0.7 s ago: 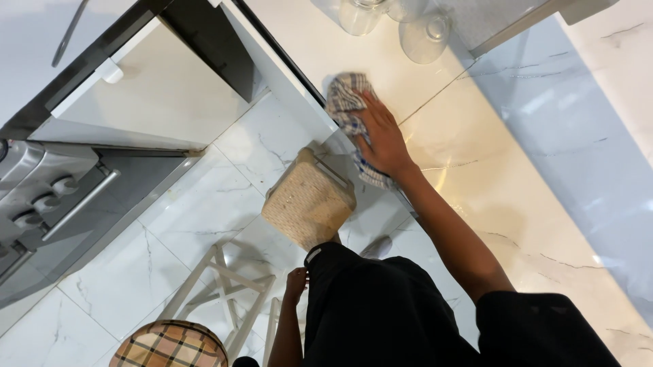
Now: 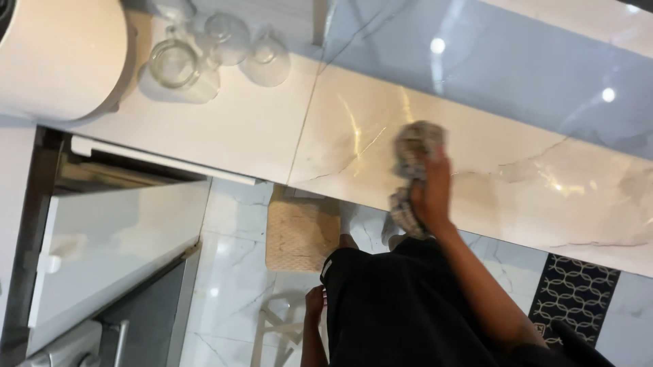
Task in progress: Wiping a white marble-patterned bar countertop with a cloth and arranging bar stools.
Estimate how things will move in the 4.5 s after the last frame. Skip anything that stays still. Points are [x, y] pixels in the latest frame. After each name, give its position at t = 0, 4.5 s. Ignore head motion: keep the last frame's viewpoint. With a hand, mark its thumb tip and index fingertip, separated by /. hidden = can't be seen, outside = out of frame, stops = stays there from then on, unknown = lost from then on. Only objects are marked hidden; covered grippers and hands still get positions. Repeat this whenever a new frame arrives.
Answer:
checkered cloth: [414, 173] [565, 122]
right hand: [421, 181]/[421, 151] [554, 110]/[581, 95]

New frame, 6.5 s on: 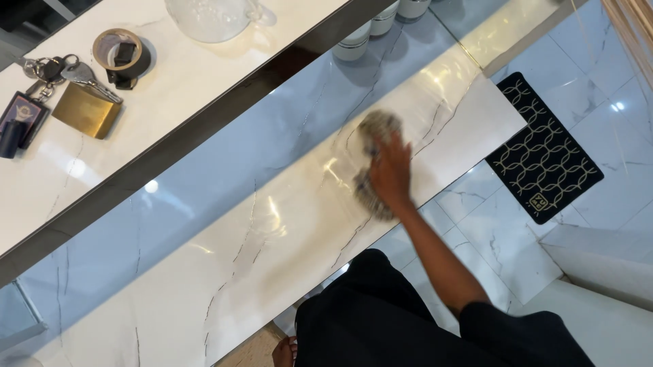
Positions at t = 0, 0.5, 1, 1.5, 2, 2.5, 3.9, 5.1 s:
checkered cloth: [377, 161] [380, 152] [385, 152] [320, 198] [199, 274] [156, 248] [77, 341] [204, 190]
left hand: [288, 330]/[299, 332] [296, 318]/[303, 321] [292, 313]/[296, 315] [289, 320]/[295, 321] [285, 353]/[295, 353] outside/[280, 364] outside outside/[275, 364]
right hand: [372, 159]/[374, 136] [385, 137]/[389, 124] [387, 142]/[386, 112] [324, 180]/[315, 158] [195, 261]/[173, 249] [156, 245]/[132, 232] [72, 333]/[35, 335] [208, 193]/[194, 174]

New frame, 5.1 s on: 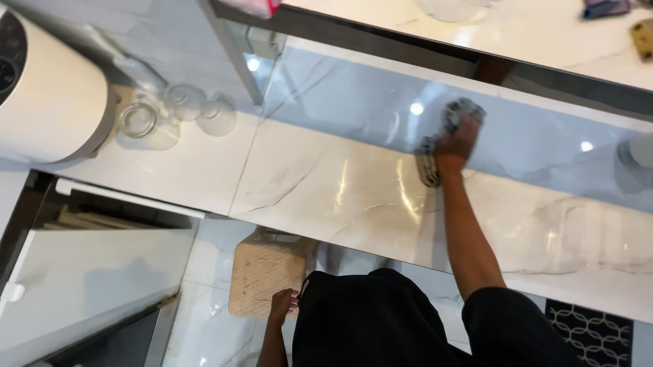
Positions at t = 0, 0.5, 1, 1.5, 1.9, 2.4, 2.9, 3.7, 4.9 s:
checkered cloth: [448, 139] [508, 221] [502, 234] [576, 232] outside [539, 246] [480, 205] [326, 185] [549, 199]
left hand: [293, 289]/[300, 292] [333, 283]/[337, 289] [353, 290]/[358, 295] [372, 282]/[375, 287] [377, 277]/[379, 283] [367, 282]/[371, 286] [334, 290]/[339, 291] [294, 274]/[301, 278] [351, 287]/[354, 291]
right hand: [447, 143]/[460, 123] [511, 213]/[520, 192] [505, 233]/[511, 207] [581, 241]/[599, 219] outside [547, 243]/[556, 216] [489, 207]/[498, 181] [334, 189]/[329, 160] [516, 226]/[523, 201]

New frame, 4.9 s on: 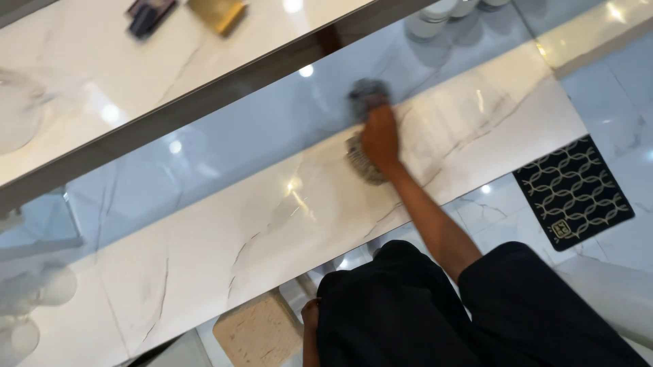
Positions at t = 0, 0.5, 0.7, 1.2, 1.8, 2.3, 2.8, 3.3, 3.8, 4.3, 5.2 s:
checkered cloth: [366, 128] [522, 130] [479, 128] [485, 67] [264, 135] [245, 193] [119, 250] [269, 230] [479, 259] outside [619, 312]
left hand: [313, 292]/[320, 291] [329, 262]/[335, 263] [336, 257]/[342, 258] [324, 278]/[331, 278] [298, 317]/[305, 316] [295, 356]/[304, 353] [289, 361]/[299, 357] [253, 320]/[265, 321] [321, 295]/[328, 295] [418, 246]/[418, 239] [572, 124]/[569, 106]
right hand: [362, 170]/[348, 147] [533, 128]/[538, 99] [507, 118]/[523, 91] [483, 65]/[500, 40] [259, 117]/[251, 92] [245, 187]/[224, 166] [127, 238]/[86, 236] [275, 227]/[250, 209] [491, 259]/[503, 247] outside outside/[639, 318]

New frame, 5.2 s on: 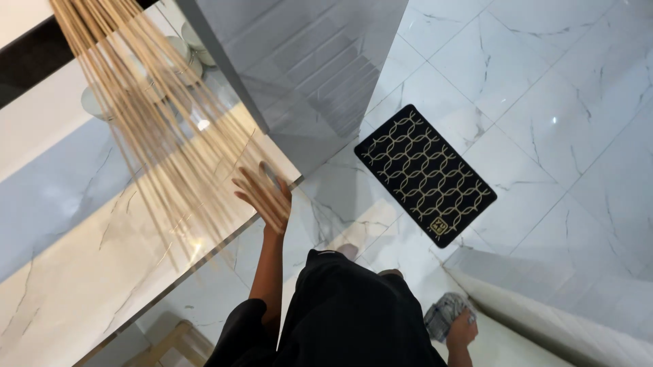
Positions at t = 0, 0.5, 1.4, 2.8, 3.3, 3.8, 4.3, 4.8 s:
checkered cloth: [445, 315] [508, 247] [466, 59] outside outside outside outside outside
left hand: [275, 177]/[258, 165] [291, 158]/[266, 153] [289, 149]/[258, 145] outside outside outside outside outside
right hand: [467, 308]/[463, 316] [514, 237]/[515, 249] [471, 40]/[465, 47] outside unknown

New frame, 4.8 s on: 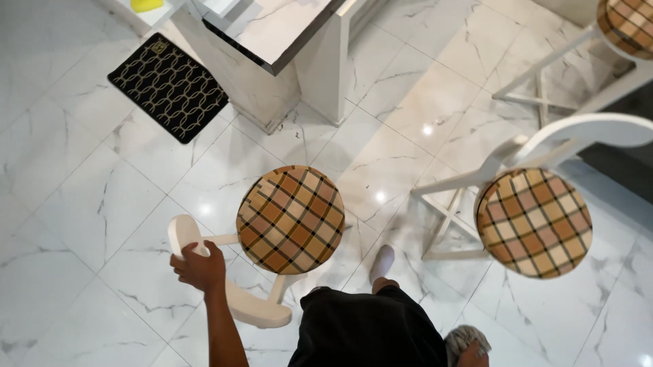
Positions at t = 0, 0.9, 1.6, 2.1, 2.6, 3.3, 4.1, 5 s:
checkered cloth: [464, 342] [299, 34] outside outside outside outside outside outside
left hand: [210, 246]/[195, 248] [289, 35]/[271, 30] outside outside outside outside outside outside
right hand: [466, 337]/[471, 342] [415, 37]/[395, 57] [509, 41]/[496, 51] outside outside outside outside outside

